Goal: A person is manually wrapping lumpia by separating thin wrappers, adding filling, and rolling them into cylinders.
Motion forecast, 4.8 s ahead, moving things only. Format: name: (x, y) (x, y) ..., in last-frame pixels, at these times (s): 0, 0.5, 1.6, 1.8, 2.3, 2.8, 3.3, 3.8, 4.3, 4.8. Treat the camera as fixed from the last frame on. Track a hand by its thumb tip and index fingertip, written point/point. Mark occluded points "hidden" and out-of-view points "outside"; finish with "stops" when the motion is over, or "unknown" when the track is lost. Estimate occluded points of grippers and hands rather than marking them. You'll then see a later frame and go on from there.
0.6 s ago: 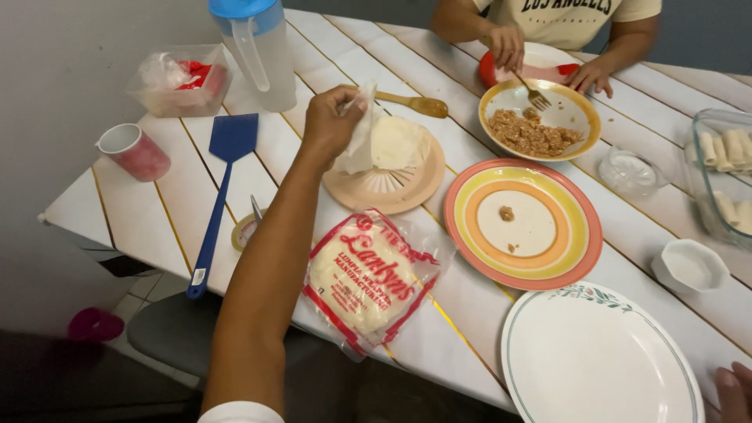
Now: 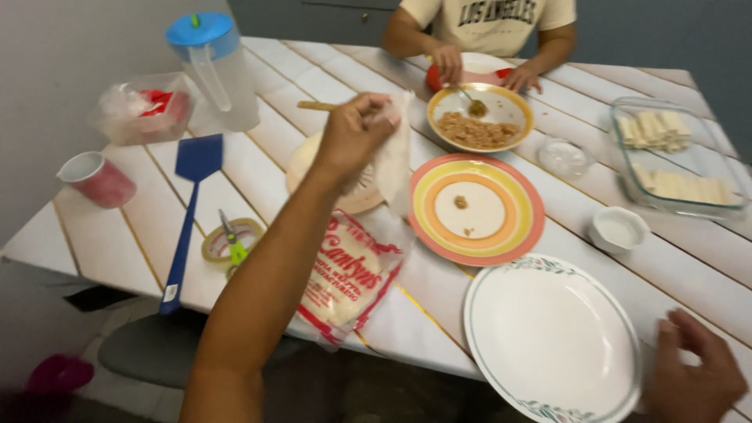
thin round lumpia wrapper: (395, 153) (542, 293) (513, 330) (508, 322) (508, 321) (487, 344) (475, 351) (478, 336) (466, 373) (495, 370)
left hand: (398, 117)/(394, 104) (541, 253)/(544, 211) (480, 304)/(471, 300) (478, 302)/(470, 307) (485, 307)/(487, 310) (466, 331)/(481, 329) (453, 337)/(470, 333) (448, 335)/(448, 328) (481, 347)/(481, 344) (505, 331)/(507, 333)
right hand: (670, 323)/(680, 309) (520, 327)/(593, 311) (562, 320)/(553, 311) (563, 321)/(551, 327) (544, 333)/(537, 328) (523, 344)/(522, 324) (526, 335)/(509, 333) (557, 330)/(539, 327) (698, 294)/(686, 323) (692, 341)/(712, 300)

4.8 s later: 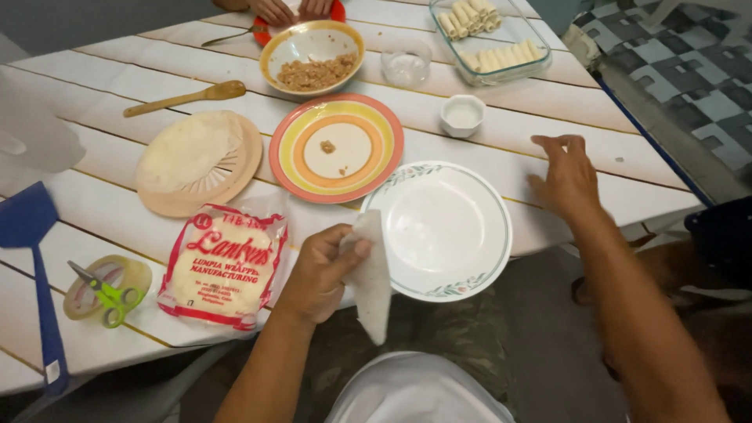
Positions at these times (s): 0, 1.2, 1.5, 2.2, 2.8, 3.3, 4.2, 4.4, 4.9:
thin round lumpia wrapper: (371, 277) (395, 258) (398, 252) (420, 242) (416, 242) (406, 232) (429, 234) (428, 240) (420, 252)
left hand: (367, 241)/(372, 242) (365, 223)/(371, 209) (392, 210)/(407, 195) (385, 215)/(391, 192) (402, 215)/(401, 190) (398, 196)/(397, 188) (411, 232)/(412, 217) (421, 232)/(419, 222) (427, 213)/(423, 208)
right hand: (534, 182)/(536, 142) (429, 263)/(431, 226) (426, 242)/(427, 202) (440, 220)/(446, 223) (430, 221)/(434, 218) (435, 243)/(437, 217) (460, 219)/(456, 173) (453, 222)/(447, 176) (462, 203)/(395, 212)

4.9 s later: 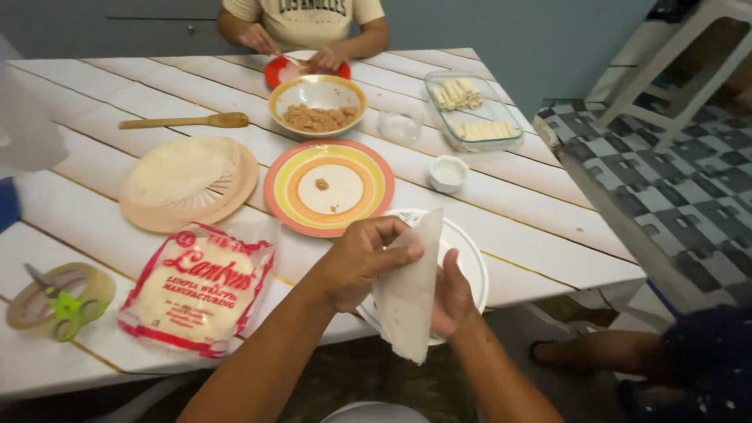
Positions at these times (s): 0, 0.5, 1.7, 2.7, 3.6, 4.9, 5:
thin round lumpia wrapper: (410, 288) (397, 283) (409, 273) (406, 276) (400, 278) stops
left hand: (422, 250)/(418, 245) (365, 276)/(357, 278) (375, 259)/(373, 254) (368, 258)/(365, 248) (330, 283)/(330, 274) (315, 280)/(317, 273) (314, 281)/(316, 273)
right hand: (452, 246)/(390, 248) (405, 281)/(426, 256) (440, 258)/(444, 242) (436, 278)/(438, 269) (465, 255)/(464, 241) (315, 183)/(316, 190) (318, 183)/(319, 190)

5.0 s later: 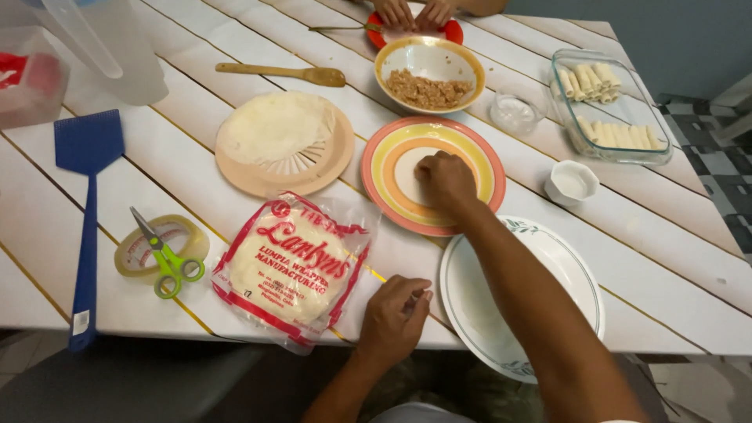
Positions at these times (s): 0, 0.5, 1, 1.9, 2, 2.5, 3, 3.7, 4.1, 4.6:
small lump of meat filling: (418, 173) (429, 197) (461, 199) (528, 316) stops
left hand: (426, 295)/(428, 285) (425, 295)/(430, 285) (430, 294)/(431, 285) (431, 291)/(433, 283) (431, 293)/(432, 282) (429, 293)/(433, 285) (431, 302)/(432, 291) (247, 325)/(238, 309) (279, 331)/(273, 314) (323, 262)/(322, 240)
right hand: (426, 171)/(423, 178) (427, 208)/(427, 194) (457, 199)/(456, 191) (536, 324)/(530, 305) (536, 328)/(534, 306) (524, 330)/(527, 312) (537, 337)/(541, 314) (536, 341)/(539, 318) (540, 340)/(548, 318) (566, 328)/(580, 304)

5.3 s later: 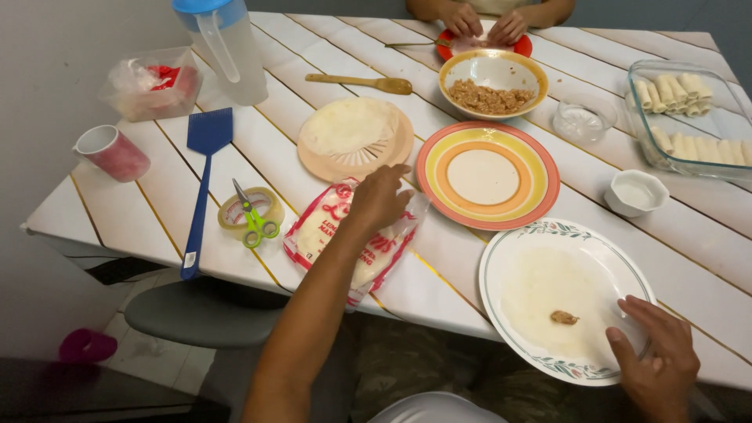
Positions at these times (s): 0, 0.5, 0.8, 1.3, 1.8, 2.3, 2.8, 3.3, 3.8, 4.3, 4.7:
gold metal fork: (417, 45) (417, 45) (417, 45) (417, 45) (417, 45) (417, 45) (417, 45) (417, 45) (432, 145) (422, 164) (427, 142)
left hand: (412, 192)/(408, 169) (390, 159)/(402, 136) (409, 157)/(411, 135) (402, 166)/(403, 143) (411, 155)/(407, 130) (501, 231)/(506, 200) (560, 319)/(563, 308) (468, 193)/(478, 175) (422, 153)/(448, 138) (441, 155)/(443, 153) (445, 136)/(452, 131)
right hand: (612, 328)/(624, 306) (612, 321)/(624, 304) (615, 317)/(627, 298) (564, 322)/(564, 307) (565, 328)/(576, 299) (570, 323)/(570, 306) (571, 330)/(572, 314) (574, 317)/(572, 307) (570, 320)/(573, 308) (572, 315)/(571, 300) (567, 315)/(571, 299)

